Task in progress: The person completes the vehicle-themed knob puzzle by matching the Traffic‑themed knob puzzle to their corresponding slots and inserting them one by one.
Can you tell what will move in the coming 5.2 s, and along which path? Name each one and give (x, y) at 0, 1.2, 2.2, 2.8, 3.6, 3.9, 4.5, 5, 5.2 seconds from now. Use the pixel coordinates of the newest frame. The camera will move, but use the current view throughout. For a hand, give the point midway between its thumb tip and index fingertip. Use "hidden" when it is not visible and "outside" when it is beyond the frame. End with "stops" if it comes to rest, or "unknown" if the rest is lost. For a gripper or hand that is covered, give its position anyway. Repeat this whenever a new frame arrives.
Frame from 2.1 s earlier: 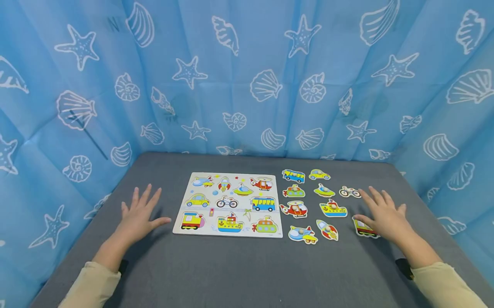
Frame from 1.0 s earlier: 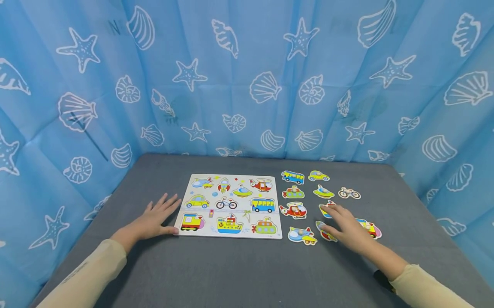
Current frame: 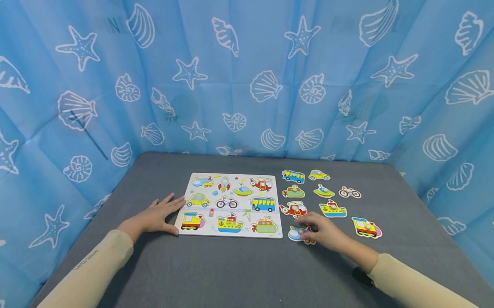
blue and white airplane puzzle piece: (301, 234) (301, 235) (290, 223) (273, 214) (258, 203) (252, 203) (242, 199) (235, 197) (233, 196)
right hand: (302, 229) (303, 234) (292, 221) (276, 211) (260, 200) (255, 199) (244, 195) (238, 194) (236, 193)

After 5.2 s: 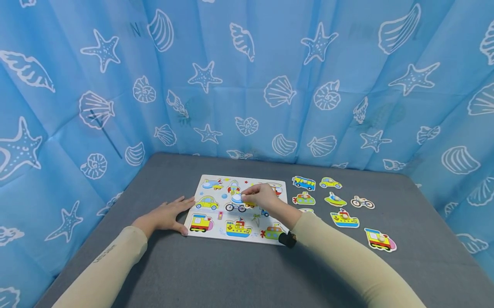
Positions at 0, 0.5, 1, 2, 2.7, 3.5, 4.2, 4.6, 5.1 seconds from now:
blue and white airplane puzzle piece: (242, 199) (238, 198) (233, 196) (222, 192) (219, 187) (213, 186) stops
right hand: (246, 197) (241, 195) (236, 193) (225, 189) (223, 185) (218, 182) stops

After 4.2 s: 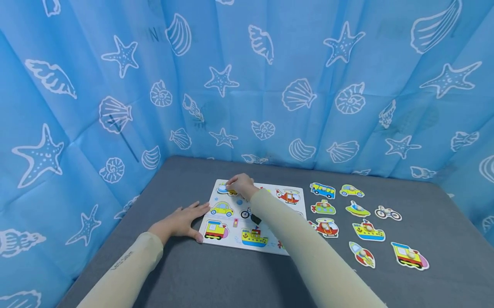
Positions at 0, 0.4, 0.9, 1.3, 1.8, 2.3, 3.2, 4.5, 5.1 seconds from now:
right hand: (231, 186) (229, 187) (231, 184) (237, 182) (246, 185) (263, 187) (287, 187) (325, 201) (345, 216)

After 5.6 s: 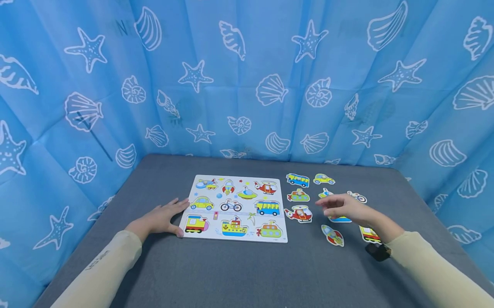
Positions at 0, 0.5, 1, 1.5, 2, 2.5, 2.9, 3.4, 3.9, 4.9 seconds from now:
red-finned rocket puzzle piece: (333, 235) (333, 235) (333, 235) (333, 235) (334, 236) (332, 236) (322, 224) (314, 217) (305, 212) (283, 208)
right hand: (326, 208) (336, 223) (337, 231) (338, 234) (338, 235) (335, 234) (326, 224) (318, 216) (308, 211) (287, 206)

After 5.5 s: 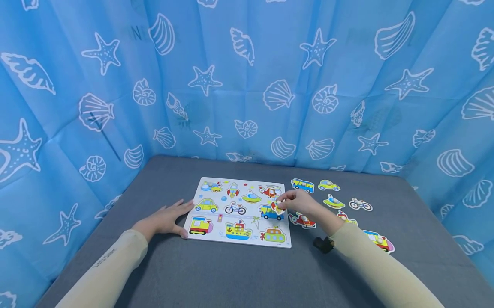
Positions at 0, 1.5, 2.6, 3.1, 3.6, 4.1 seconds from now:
red-finned rocket puzzle piece: (279, 206) (253, 196) (239, 192) (235, 190) stops
right hand: (282, 204) (257, 194) (243, 189) (240, 188) (236, 188) (236, 189)

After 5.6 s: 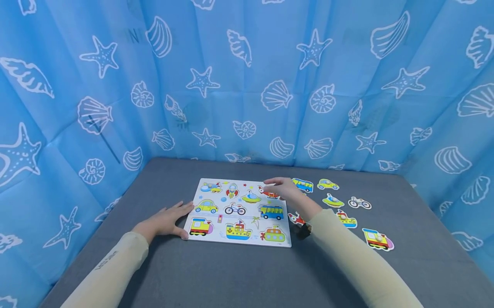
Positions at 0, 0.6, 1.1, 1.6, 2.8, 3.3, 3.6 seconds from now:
right hand: (269, 186) (287, 188) (301, 189) (312, 191) (335, 196) (339, 197) (339, 197)

